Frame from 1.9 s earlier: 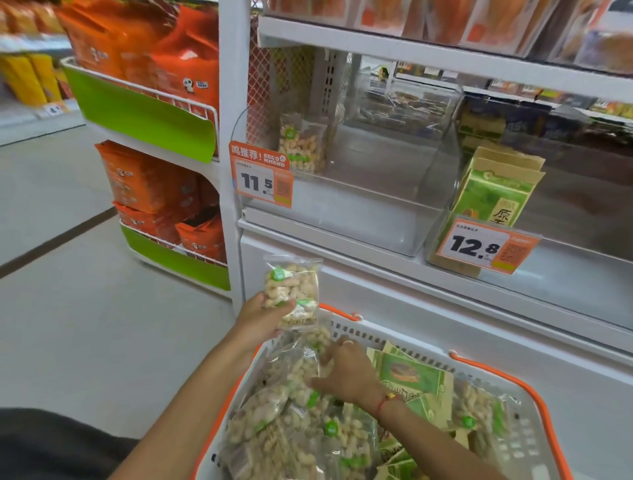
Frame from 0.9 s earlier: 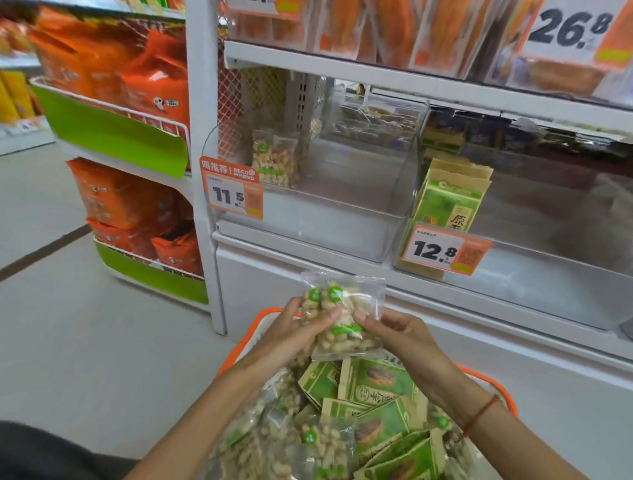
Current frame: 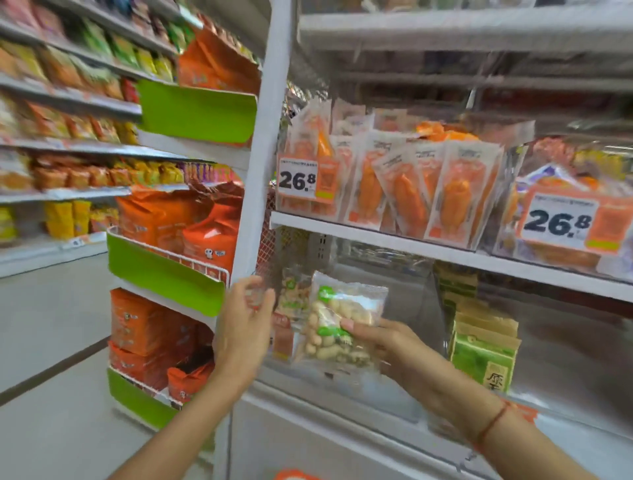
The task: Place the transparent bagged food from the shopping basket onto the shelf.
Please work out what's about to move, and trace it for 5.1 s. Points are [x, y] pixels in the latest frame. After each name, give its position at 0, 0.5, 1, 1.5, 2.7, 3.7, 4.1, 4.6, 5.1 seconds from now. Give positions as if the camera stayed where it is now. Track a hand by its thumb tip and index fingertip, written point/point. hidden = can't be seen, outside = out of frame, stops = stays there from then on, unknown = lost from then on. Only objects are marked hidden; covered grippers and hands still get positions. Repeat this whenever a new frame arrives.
clear bag of nuts: [341, 322] [296, 294] [293, 293] [287, 293] [291, 316] stops
left hand: [274, 285]/[266, 275] [248, 279]/[233, 252] [251, 281]/[234, 254] [249, 288]/[236, 255] outside outside outside outside [329, 461]/outside
right hand: [339, 325]/[334, 331] [294, 306]/[305, 297] [285, 315]/[301, 305] [289, 305]/[303, 288] outside outside outside outside outside/[403, 474]

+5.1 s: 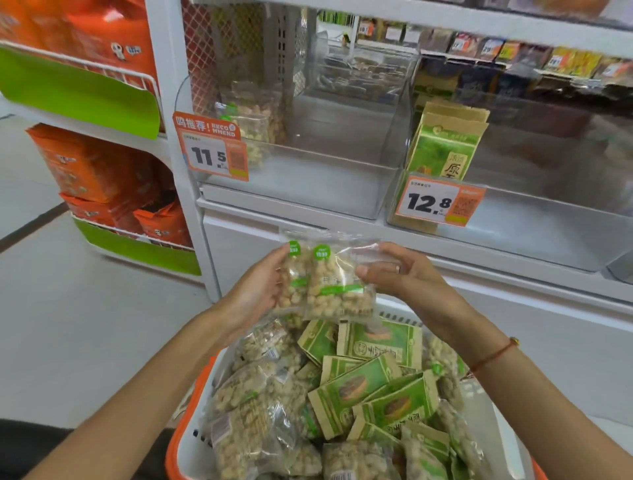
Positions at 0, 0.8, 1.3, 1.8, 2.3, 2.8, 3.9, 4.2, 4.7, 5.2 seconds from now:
clear bag of nuts: [296, 275] [263, 81] [239, 109] hidden hidden hidden hidden hidden hidden hidden
clear bag of nuts: [341, 280] [278, 87] [245, 118] [242, 126] stops
clear bag of nuts: hidden hidden hidden hidden hidden hidden hidden [268, 379] [287, 353] [302, 329]
left hand: [291, 250]/[309, 264] [263, 88]/[254, 26] [233, 117]/[234, 66] [232, 129]/[233, 100] [233, 131]/[241, 108] [230, 132]/[236, 108] [217, 279]/[240, 271] [260, 375]/[244, 368] [264, 298]/[266, 302] [292, 329]/[278, 311]
right hand: [357, 277]/[357, 253] [287, 103]/[287, 71] [248, 136]/[253, 110] [276, 138]/[253, 126] [262, 112]/[265, 118] [263, 142]/[271, 139] [297, 299]/[283, 294] [277, 385]/[271, 357] [315, 340]/[324, 364] [333, 319]/[322, 339]

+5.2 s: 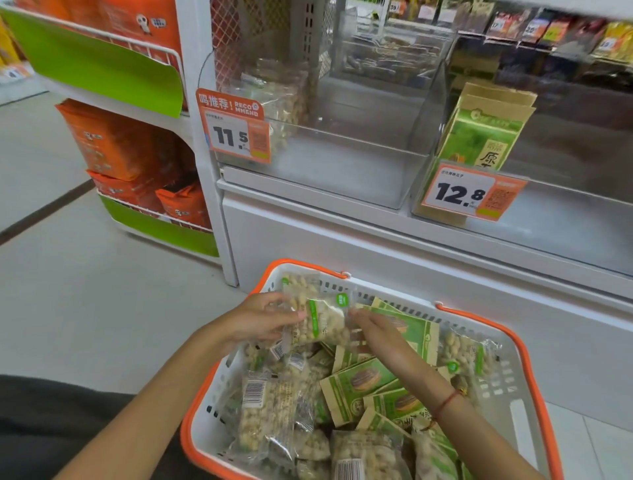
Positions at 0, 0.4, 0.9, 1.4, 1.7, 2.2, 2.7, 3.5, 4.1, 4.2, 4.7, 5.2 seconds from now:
clear bag of nuts: [316, 317] [318, 332] [245, 276] [271, 284] [286, 296] [315, 264] [315, 132] hidden hidden hidden hidden hidden
clear bag of nuts: [267, 411] [267, 411] [263, 417] [334, 351] [339, 332] [325, 264] [321, 124] [328, 93] [327, 101] [330, 102] [325, 99] [325, 100]
left hand: [307, 317]/[293, 297] [296, 331]/[282, 305] [248, 274]/[241, 273] [275, 280]/[260, 274] [285, 287]/[271, 277] [324, 252]/[309, 245] [302, 101]/[301, 111] [232, 71]/[244, 82] [231, 74]/[228, 56] stops
right hand: [349, 309]/[337, 328] [326, 328]/[336, 342] [307, 409]/[259, 397] [347, 341]/[354, 365] [341, 330]/[356, 332] [323, 276]/[334, 256] [313, 140]/[315, 134] [319, 103]/[344, 90] [320, 106]/[341, 101] [320, 105]/[340, 104] [331, 99]/[338, 103] [331, 105]/[345, 107]

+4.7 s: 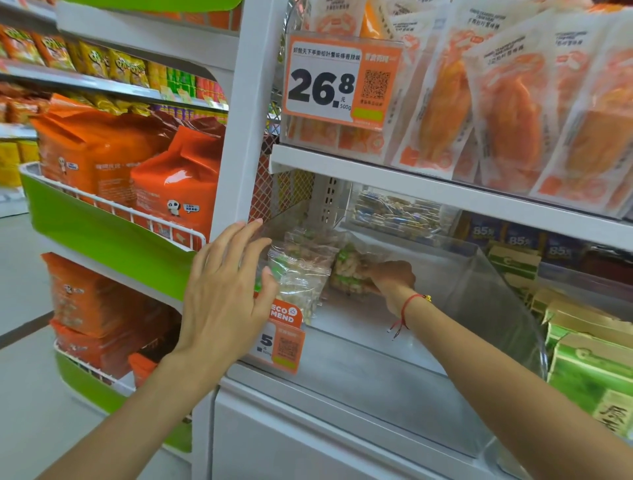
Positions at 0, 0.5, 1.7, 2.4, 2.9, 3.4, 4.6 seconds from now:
left hand: [266, 266]/[263, 243] [267, 270]/[266, 248] outside outside outside outside outside
right hand: [359, 269]/[367, 274] [364, 283]/[377, 281] outside outside outside outside outside

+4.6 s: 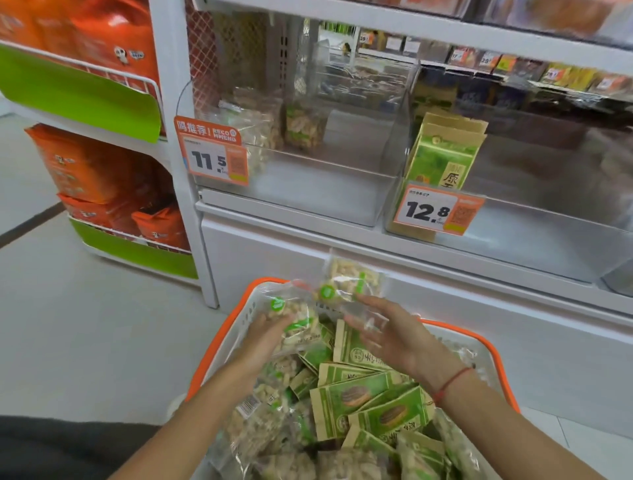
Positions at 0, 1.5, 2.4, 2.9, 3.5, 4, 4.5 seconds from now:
clear bag of nuts: [294, 319] [306, 168] hidden hidden hidden hidden hidden
clear bag of nuts: [351, 284] [314, 161] [292, 135] [290, 136] [295, 136] stops
left hand: [298, 311]/[283, 309] [296, 173]/[296, 151] [198, 100]/[156, 52] [203, 103]/[157, 53] [206, 91]/[174, 52] [294, 284]/[294, 267] [240, 409]/[251, 389]
right hand: [356, 302]/[356, 302] [307, 184]/[315, 166] [288, 141]/[298, 133] [291, 138]/[296, 132] [302, 135]/[314, 123] [347, 314]/[340, 301] [272, 445]/[265, 401]

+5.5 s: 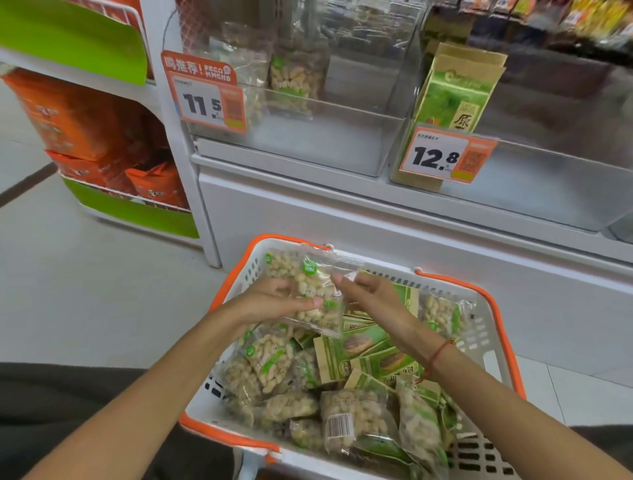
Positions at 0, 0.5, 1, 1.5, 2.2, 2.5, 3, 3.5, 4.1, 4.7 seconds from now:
clear bag of nuts: [321, 292] [315, 300] [313, 286] [301, 287] [333, 293] [330, 220] outside hidden hidden hidden
clear bag of nuts: [354, 420] [361, 424] [345, 352] [329, 376] [348, 297] [340, 222] outside [278, 74] [277, 85] [274, 79]
left hand: [324, 299]/[311, 295] [317, 292]/[303, 301] [315, 279]/[292, 279] [303, 283]/[279, 273] [346, 314]/[338, 282] [340, 261]/[331, 227] outside [182, 37]/outside [182, 37]/outside [205, 35]/outside
right hand: [335, 274]/[336, 294] [358, 399]/[353, 375] [361, 326]/[362, 329] [331, 389]/[341, 363] [348, 289]/[349, 264] [341, 242]/[348, 213] outside/[313, 43] [274, 91]/[303, 85] [289, 99]/[291, 49] [302, 66]/[302, 32]

